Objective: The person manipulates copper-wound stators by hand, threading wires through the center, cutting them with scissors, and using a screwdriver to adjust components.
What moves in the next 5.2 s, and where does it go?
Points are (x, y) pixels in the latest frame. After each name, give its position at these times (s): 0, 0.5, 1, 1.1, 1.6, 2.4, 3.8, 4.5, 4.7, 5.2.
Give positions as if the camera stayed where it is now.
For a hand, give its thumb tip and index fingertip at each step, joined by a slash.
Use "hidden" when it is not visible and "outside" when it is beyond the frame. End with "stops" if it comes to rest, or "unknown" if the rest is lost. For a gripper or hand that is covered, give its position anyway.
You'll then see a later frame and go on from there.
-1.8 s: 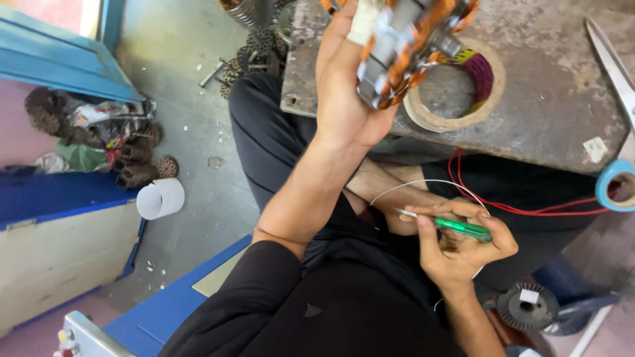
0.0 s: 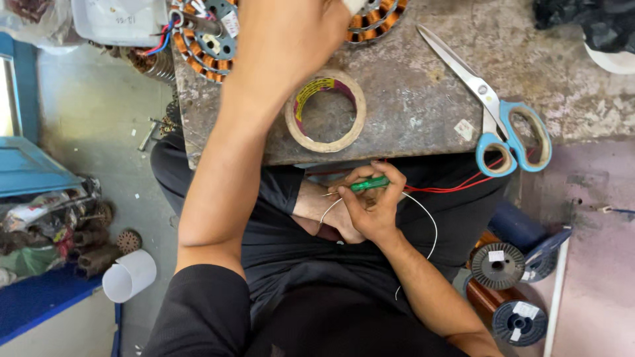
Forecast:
copper-wound stator: (210, 42) (219, 42) (228, 43) (223, 56) (314, 108) (292, 132) stops
green-handled screwdriver: (359, 186) (415, 190) (523, 75) (525, 78) (520, 76) (520, 76) hidden hidden hidden hidden
blue-handled scissors: (494, 111) (494, 111) (494, 111) (494, 111) (494, 111) (494, 111) (494, 111) (490, 165) (495, 187) (363, 240)
long white wire: (422, 206) (422, 206) (422, 206) (422, 206) (422, 206) (411, 196) (369, 223) (355, 216) (353, 210) (359, 213)
right hand: (341, 190)/(373, 165) (400, 180)/(447, 188) (540, 110)/(545, 94) (545, 113)/(549, 95) (532, 149)/(538, 139) (396, 271)/(417, 270) (370, 222)/(368, 215) (510, 186)/(514, 190) (494, 202)/(496, 207) (362, 291)/(376, 258)

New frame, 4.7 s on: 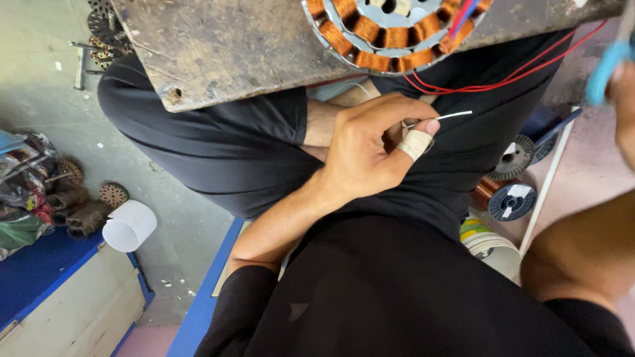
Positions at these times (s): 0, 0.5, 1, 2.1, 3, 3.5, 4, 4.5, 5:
blue-handled scissors: (613, 60) (468, 160) (476, 155) (474, 153) outside outside stops
long white wire: (435, 119) (437, 124) (438, 125) (420, 75) (351, 276) (361, 170) (437, 185) stops
short white wire piece: hidden hidden hidden hidden (475, 96) (475, 96) (478, 93) (455, 138) (469, 135)
left hand: (431, 126)/(433, 119) (467, 125)/(468, 117) (483, 140)/(480, 111) (497, 133)/(508, 111) (235, 227)/(241, 206) (264, 180)/(265, 159) (441, 54)/(422, 16) (436, 146)/(446, 125) (444, 144)/(452, 123)
right hand: (585, 81)/(583, 87) (438, 209)/(450, 172) (439, 195)/(459, 170) (445, 183)/(470, 168) (561, 58)/(604, 29) (482, 105)/(501, 91) (480, 98)/(487, 100) (457, 129)/(476, 123) (463, 130)/(489, 118)

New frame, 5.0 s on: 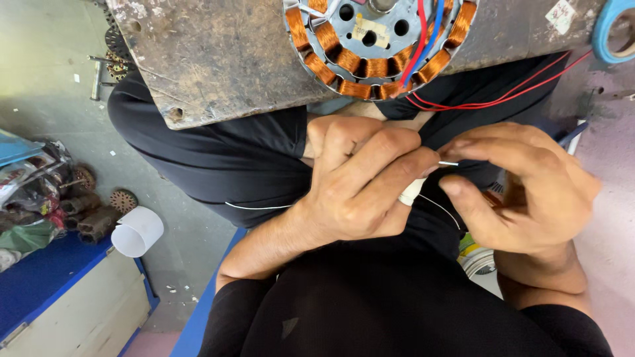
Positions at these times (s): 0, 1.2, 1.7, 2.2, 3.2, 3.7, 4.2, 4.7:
copper-wound stator: (380, 30) (394, 13) (383, 19) (374, 21) stops
short white wire piece: (447, 164) (473, 26) (474, 28) (472, 32) (495, 28) (491, 28) stops
left hand: (422, 172)/(427, 154) (421, 33)/(410, 14) (421, 41)/(408, 19) (418, 35)/(399, 19) (409, 47)/(395, 19) (413, 50)/(400, 22) (418, 45)/(400, 22) (402, 41)/(393, 16)
right hand: (442, 158)/(465, 148) (504, 39)/(492, 24) (498, 43)/(483, 32) (496, 45)/(487, 35) (491, 45)/(484, 37) (493, 42)/(486, 37) (494, 34)/(488, 35) (488, 34)/(483, 35)

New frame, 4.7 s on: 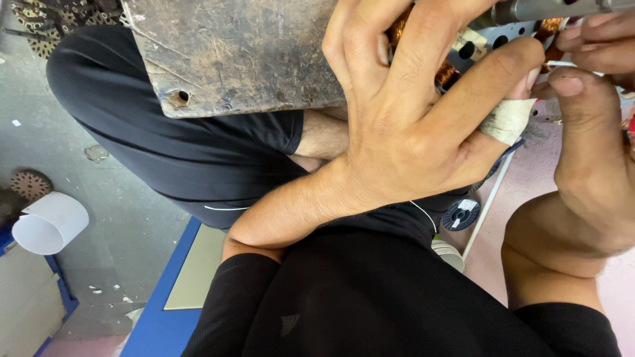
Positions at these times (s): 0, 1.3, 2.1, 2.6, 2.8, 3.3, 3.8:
left hand: (523, 71)/(531, 43) (529, 71)/(532, 39) (510, 66)/(525, 33) (525, 65)/(526, 35) (523, 64)/(524, 35) (523, 65)/(524, 35) (528, 65)/(524, 31)
right hand: (575, 72)/(560, 70) (577, 71)/(554, 77) (572, 66)/(552, 80) (564, 70)/(552, 81) (559, 69)/(547, 74) (553, 75)/(545, 69) (549, 74)/(541, 80)

